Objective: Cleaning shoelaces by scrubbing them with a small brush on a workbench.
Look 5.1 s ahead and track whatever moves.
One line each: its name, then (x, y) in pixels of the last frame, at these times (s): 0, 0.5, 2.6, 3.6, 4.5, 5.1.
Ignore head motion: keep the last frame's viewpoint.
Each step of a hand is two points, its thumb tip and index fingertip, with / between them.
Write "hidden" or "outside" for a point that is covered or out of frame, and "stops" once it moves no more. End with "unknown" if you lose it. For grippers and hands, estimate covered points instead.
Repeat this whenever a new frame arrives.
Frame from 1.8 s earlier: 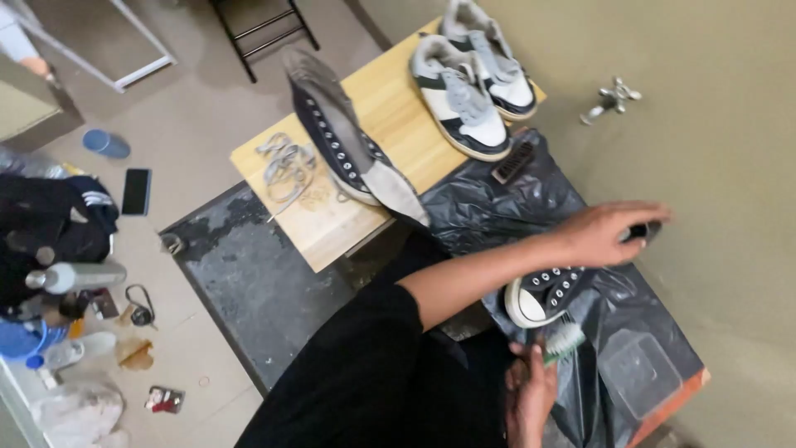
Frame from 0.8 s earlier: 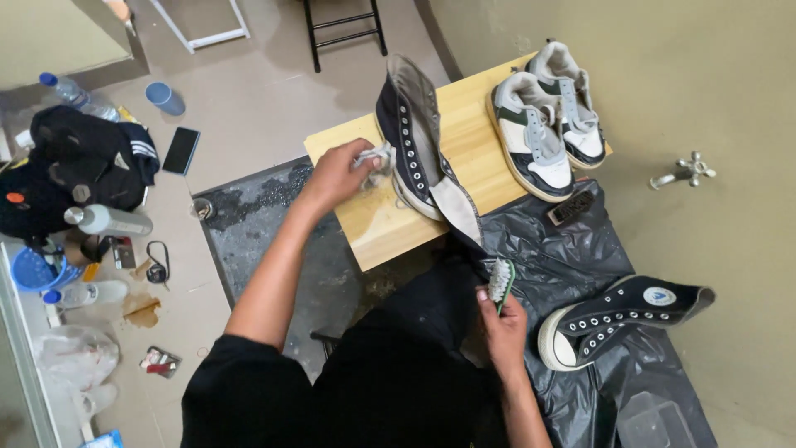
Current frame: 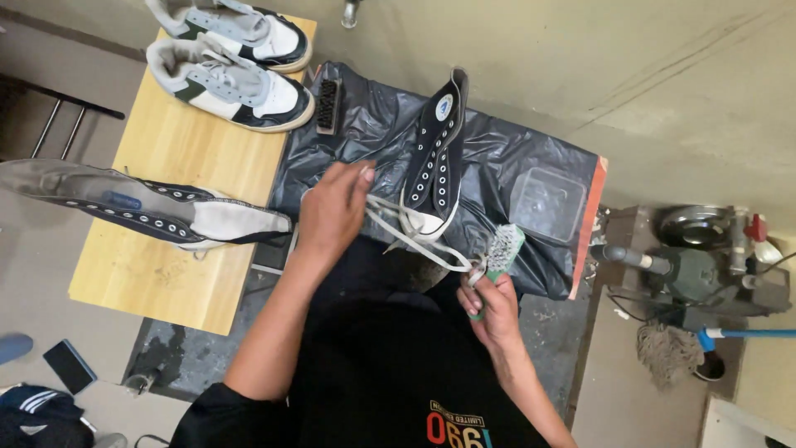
green scrub brush with white bristles: (500, 256) (534, 303) (773, 397) (758, 426) hidden hidden
bunch of white shoelaces: (417, 236) (464, 309) (552, 309) (622, 256) hidden hidden
left hand: (369, 174)/(375, 166) (455, 321)/(468, 298) (470, 280)/(482, 227) (611, 183)/(613, 175) (553, 320)/(608, 255) (747, 221)/(754, 194)
right hand: (469, 272)/(474, 275) (497, 322)/(495, 316) (695, 366)/(688, 340) (701, 356)/(719, 298) unknown

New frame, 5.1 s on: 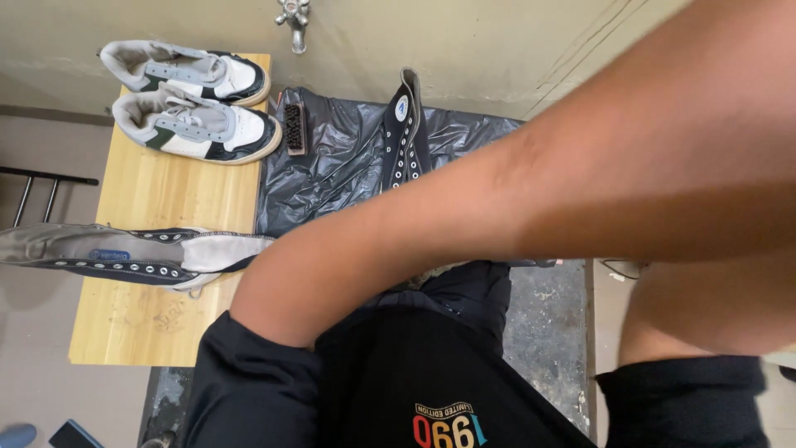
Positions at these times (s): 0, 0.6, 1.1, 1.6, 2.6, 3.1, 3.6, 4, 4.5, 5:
green scrub brush with white bristles: hidden (522, 200) (585, 189) (667, 104) (393, 227) (430, 194) (392, 229) (422, 196) (411, 103) (329, 102)
bunch of white shoelaces: hidden (480, 119) (463, 154) (464, 175) (420, 192) (403, 221) (413, 208) (379, 225) (414, 285) (426, 265)
black high-top sneaker: (404, 143) (404, 143) (404, 143) (404, 143) (404, 143) (404, 143) (404, 143) (404, 143) (401, 143) (385, 104)
left hand: (579, 117)/(588, 90) outside/(342, 18) (340, 100)/(329, 134) (427, 234)/(439, 218) (387, 238)/(395, 245) (357, 263)/(368, 267) (360, 257)/(369, 259) (336, 258)/(349, 264) (405, 298)/(408, 307) (420, 275)/(425, 284)

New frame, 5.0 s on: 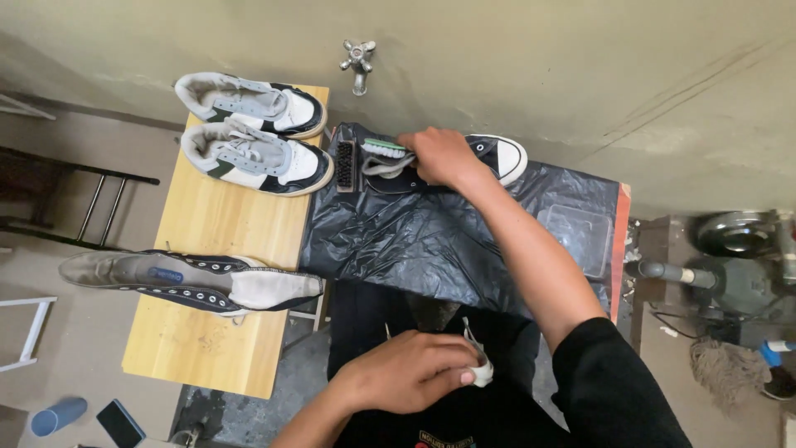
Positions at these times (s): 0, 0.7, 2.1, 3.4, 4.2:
green scrub brush with white bristles: (386, 148) (459, 243) (437, 242) (466, 227) (413, 284)
bunch of white shoelaces: (478, 361) (422, 254) (400, 282) (430, 252) (443, 249)
left hand: (472, 376)/(475, 379) (375, 257)/(385, 270) (354, 331)/(361, 346) (393, 287)/(395, 302) (387, 289)/(389, 305)
right hand: (426, 160)/(405, 151) (460, 274)/(453, 264) (461, 260)/(440, 248) (481, 250)/(464, 235) (433, 302)/(415, 289)

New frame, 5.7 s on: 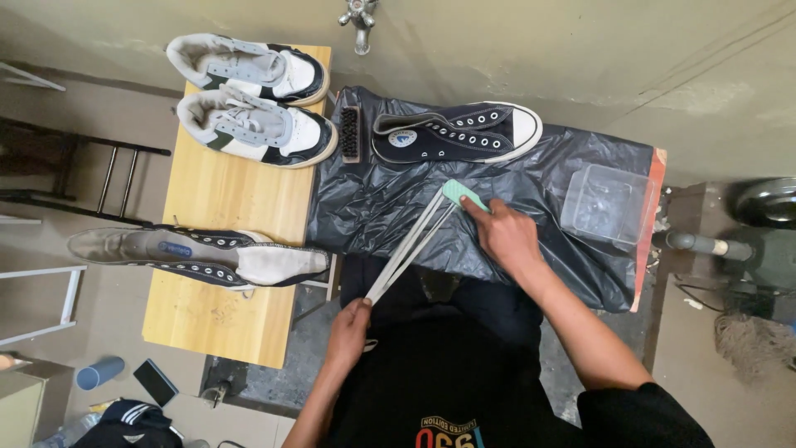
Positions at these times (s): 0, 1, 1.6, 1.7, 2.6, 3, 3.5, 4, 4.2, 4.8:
green scrub brush with white bristles: (461, 195) (423, 234) (483, 170) (455, 191) (461, 184) (402, 267) (452, 194) (509, 158) (423, 230) (450, 181)
bunch of white shoelaces: (412, 246) (408, 246) (410, 241) (408, 239) (411, 242) (421, 233) (408, 246) (414, 235) (411, 244) (411, 241)
right hand: (480, 217)/(461, 202) (446, 250)/(426, 237) (495, 195)/(486, 172) (466, 223)/(457, 201) (482, 197)/(470, 180) (428, 279)/(408, 264) (470, 214)/(453, 198) (518, 178)/(509, 157) (451, 244)/(435, 226) (472, 202)/(454, 183)

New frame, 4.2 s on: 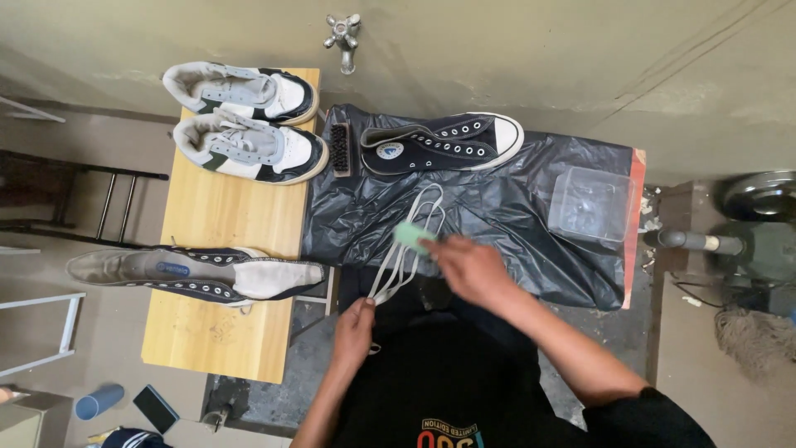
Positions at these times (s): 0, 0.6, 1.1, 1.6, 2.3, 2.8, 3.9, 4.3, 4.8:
green scrub brush with white bristles: (414, 238) (439, 190) (432, 224) (447, 195) (430, 219) (440, 204) (380, 315) (417, 224) (556, 156)
bunch of white shoelaces: (404, 253) (404, 250) (405, 252) (404, 253) (399, 258) (399, 256) (427, 263) (392, 292) (487, 213)
left hand: (368, 300)/(369, 322) (363, 313)/(364, 335) (366, 298)/(367, 324) (363, 313)/(363, 338) (364, 303)/(365, 328) (359, 313)/(353, 339) (380, 322)/(373, 344) (346, 271)/(336, 252) (455, 251)/(460, 249)
right hand: (442, 250)/(426, 233) (462, 209)/(443, 192) (457, 243)/(447, 225) (472, 215)/(447, 200) (454, 237)/(443, 223) (462, 227)/(442, 209) (393, 330)/(376, 291) (400, 253)/(388, 262) (519, 176)/(509, 167)

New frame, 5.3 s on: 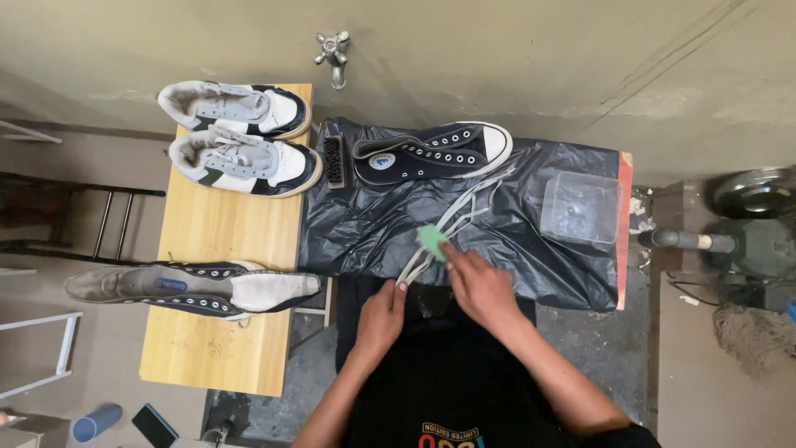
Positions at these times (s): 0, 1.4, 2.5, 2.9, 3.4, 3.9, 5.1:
green scrub brush with white bristles: (434, 241) (402, 277) (423, 247) (459, 200) (411, 268) (462, 196) (464, 193)
bunch of white shoelaces: (450, 224) (420, 246) (418, 243) (418, 253) (422, 244) (417, 253) (418, 255)
left hand: (403, 286)/(405, 298) (363, 313)/(367, 335) (372, 318)/(373, 337) (372, 318)/(373, 335) (372, 319)/(373, 338) stops
right hand: (451, 266)/(441, 245) (432, 291)/(406, 278) (450, 262)/(427, 248) (480, 219)/(463, 201) (435, 279)/(414, 267) (483, 218)/(465, 197) (479, 217)/(468, 194)

